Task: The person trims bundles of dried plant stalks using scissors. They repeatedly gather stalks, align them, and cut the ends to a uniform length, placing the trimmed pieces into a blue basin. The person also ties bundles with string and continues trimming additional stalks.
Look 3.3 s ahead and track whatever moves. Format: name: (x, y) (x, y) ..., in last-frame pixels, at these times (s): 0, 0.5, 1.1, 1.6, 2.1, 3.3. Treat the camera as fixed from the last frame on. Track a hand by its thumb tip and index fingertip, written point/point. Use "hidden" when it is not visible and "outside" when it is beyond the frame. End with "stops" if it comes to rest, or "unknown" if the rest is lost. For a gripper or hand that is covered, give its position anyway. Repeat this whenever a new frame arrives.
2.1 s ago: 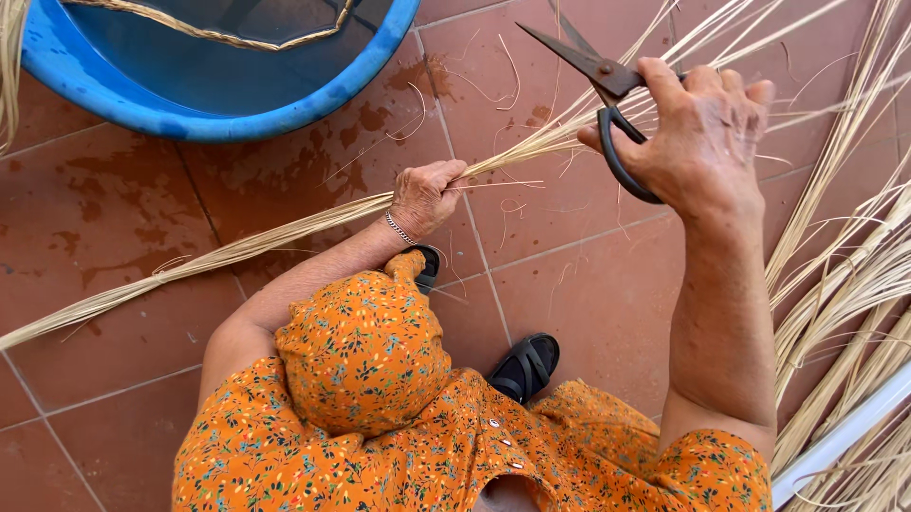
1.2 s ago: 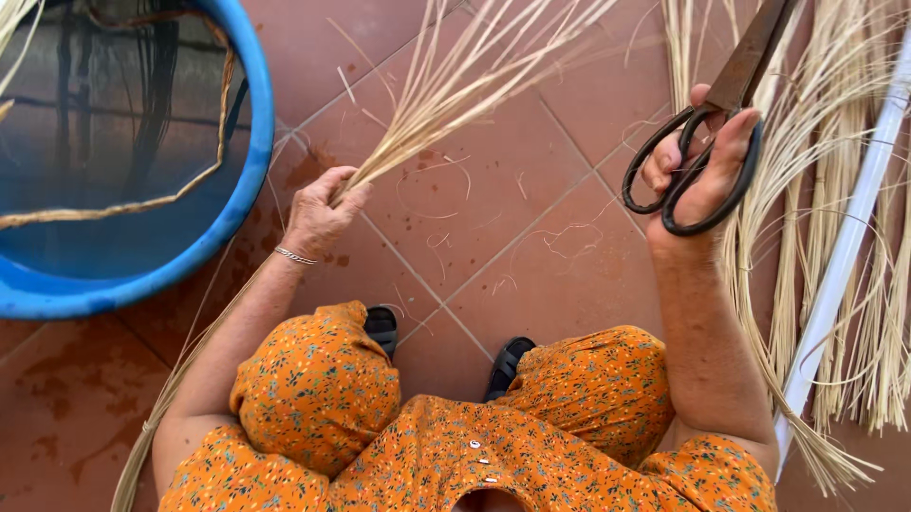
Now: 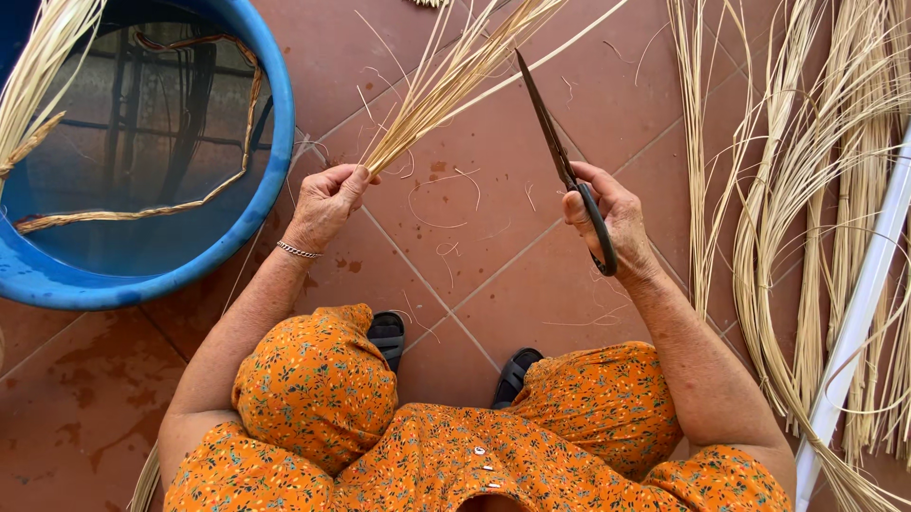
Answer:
black-handled scissors: (567, 174) (602, 157) (615, 151) (577, 159) (410, 111) (483, 78)
long bundle of dried stalks: (362, 172) (358, 175) (348, 191) (334, 163) hidden (345, 153)
left hand: (365, 172)/(377, 182) (360, 172)/(375, 185) (344, 184)/(357, 210) (340, 165)/(349, 166) unknown
right hand: (564, 195)/(570, 165) (597, 180)/(590, 153) (614, 166)/(606, 149) (590, 163)/(562, 163) (444, 156)/(445, 152) (523, 63)/(488, 95)

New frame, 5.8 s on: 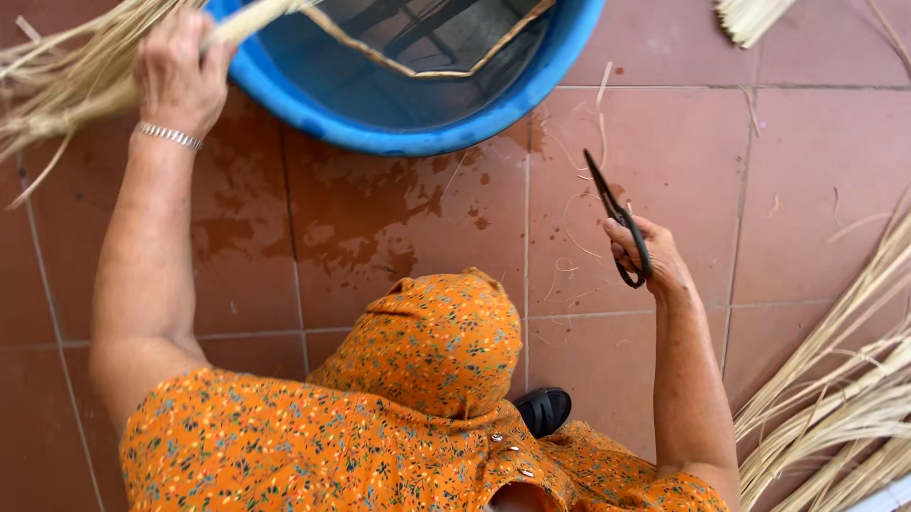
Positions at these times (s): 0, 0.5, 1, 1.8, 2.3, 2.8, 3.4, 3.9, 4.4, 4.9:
black-handled scissors: (618, 216) (619, 225) (638, 275) (639, 276) (679, 360) (599, 361) (624, 367) stops
long bundle of dried stalks: (221, 31) (223, 53) (226, 77) outside hidden hidden hidden hidden hidden hidden
slim tied bundle of dried stalks: (840, 310) (840, 310) (840, 310) (840, 310) (840, 310) (840, 310) (706, 445) (696, 382) (684, 300) (686, 292)
right hand: (608, 222)/(608, 227) (600, 232)/(600, 240) (599, 277)/(600, 279) (596, 285)/(607, 279) (614, 350)/(635, 339) (552, 351)/(558, 346) (662, 461)/(670, 469) unknown

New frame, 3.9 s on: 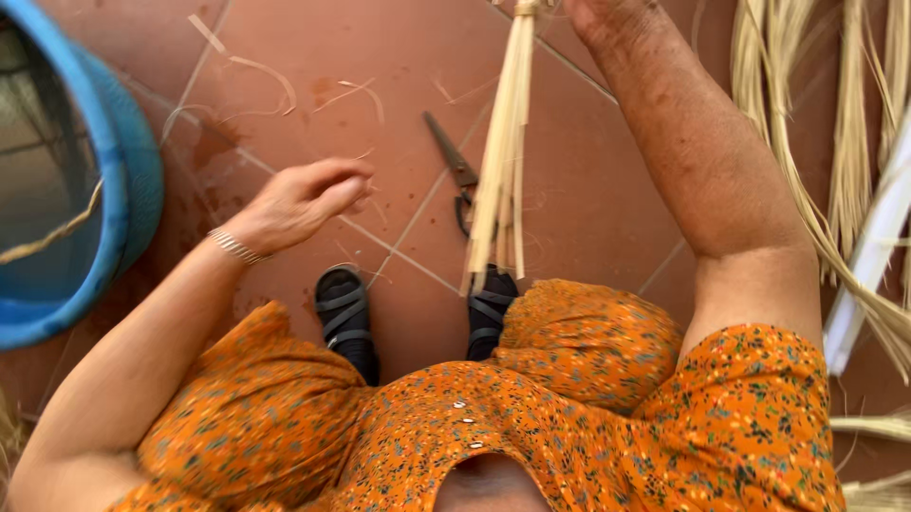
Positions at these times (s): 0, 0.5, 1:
slim tied bundle of dried stalks: (578, 99) (431, 61) (400, 56)
left hand: (350, 184)/(366, 171) (412, 162)/(429, 158) (394, 143)/(406, 142)

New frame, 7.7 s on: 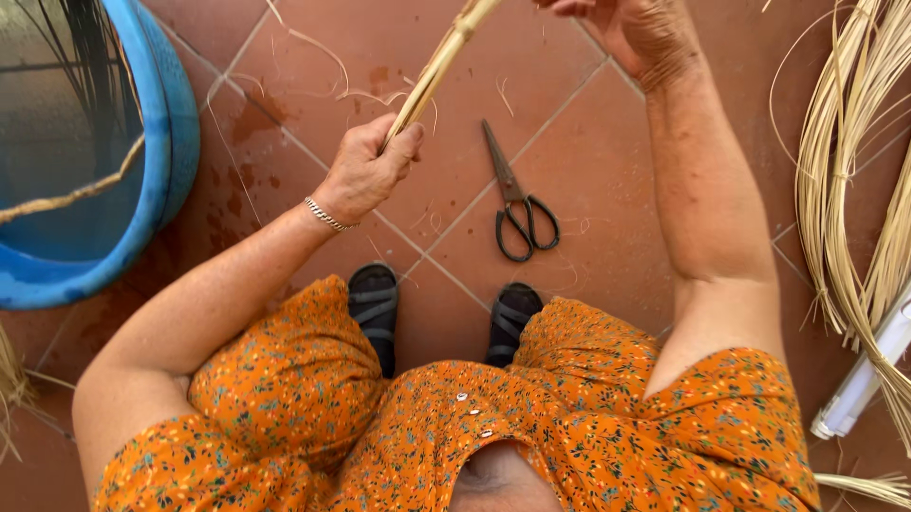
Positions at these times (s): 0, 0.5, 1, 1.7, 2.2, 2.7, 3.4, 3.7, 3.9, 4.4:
slim tied bundle of dried stalks: (463, 28) outside outside (561, 25) (579, 19) (580, 16) (561, 60) (570, 43) (583, 40) (575, 57)
left hand: (420, 135)/(415, 158) (331, 126)/(350, 150) (416, 128)/(431, 133) (455, 147)/(472, 152) (459, 159)/(470, 139) (444, 150)/(464, 135) (473, 161)/(493, 140) (479, 165)/(493, 135) (473, 173)/(487, 148) (475, 162)/(487, 157)
right hand: outside outside (583, 17)/(583, 21) (602, 5)/outside (578, 27)/(586, 18) outside (599, 23)/(593, 46) outside outside outside/(667, 9)

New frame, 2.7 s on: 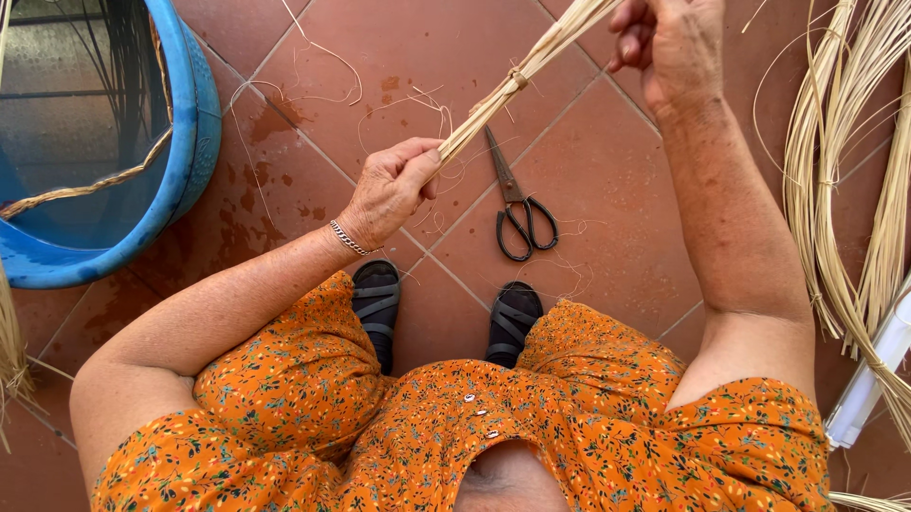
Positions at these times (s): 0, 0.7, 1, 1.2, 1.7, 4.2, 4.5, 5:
slim tied bundle of dried stalks: (548, 50) (532, 85) (540, 71) (551, 69) (545, 84) hidden (497, 140) (493, 142)
left hand: (432, 160)/(450, 149) (457, 170)/(476, 153) (462, 173)/(475, 148) (456, 180)/(470, 159) (458, 170)/(470, 167) (471, 130)/(472, 140) (463, 183)/(461, 190) (450, 181)/(451, 185)
right hand: outside (562, 55)/(558, 74) outside/(627, 27) (624, 7)/(622, 25) (622, 34)/(623, 46) unknown

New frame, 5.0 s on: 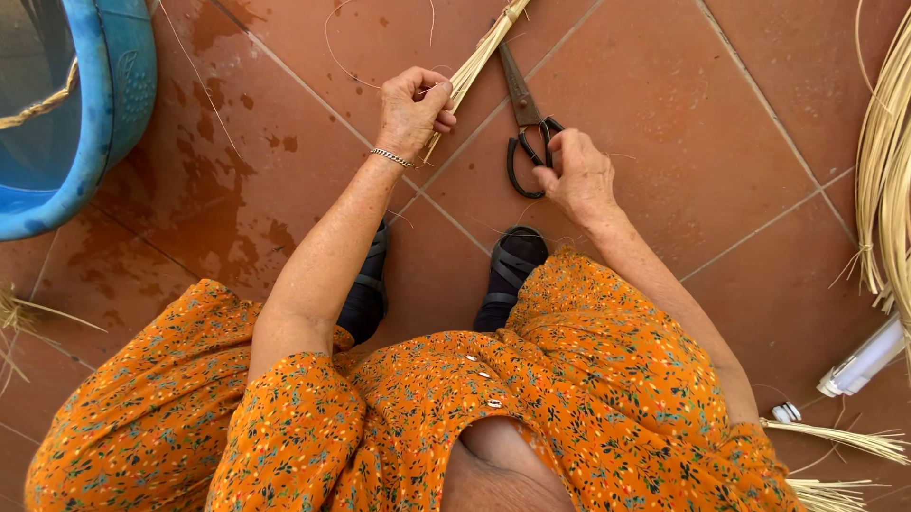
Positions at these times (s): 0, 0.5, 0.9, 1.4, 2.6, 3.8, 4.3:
black-handled scissors: (528, 117) (539, 139) (534, 161) (499, 171) (617, 114) (647, 150) (647, 150)
slim tied bundle of dried stalks: (501, 28) (506, 13) (492, 28) (493, 33) (490, 10) (540, 51) (530, 56)
left hand: (447, 84)/(449, 89) (430, 84)/(435, 87) (428, 86)/(428, 91) (431, 91)/(433, 95) (454, 48)/(452, 36) (477, 128)/(493, 147) (464, 132)/(477, 152)
right hand: (544, 172)/(556, 146) (545, 179)/(554, 135) (553, 170)/(520, 166) (521, 163)/(486, 181) (597, 145)/(629, 115) (585, 31)/(576, 49) outside/(676, 2)

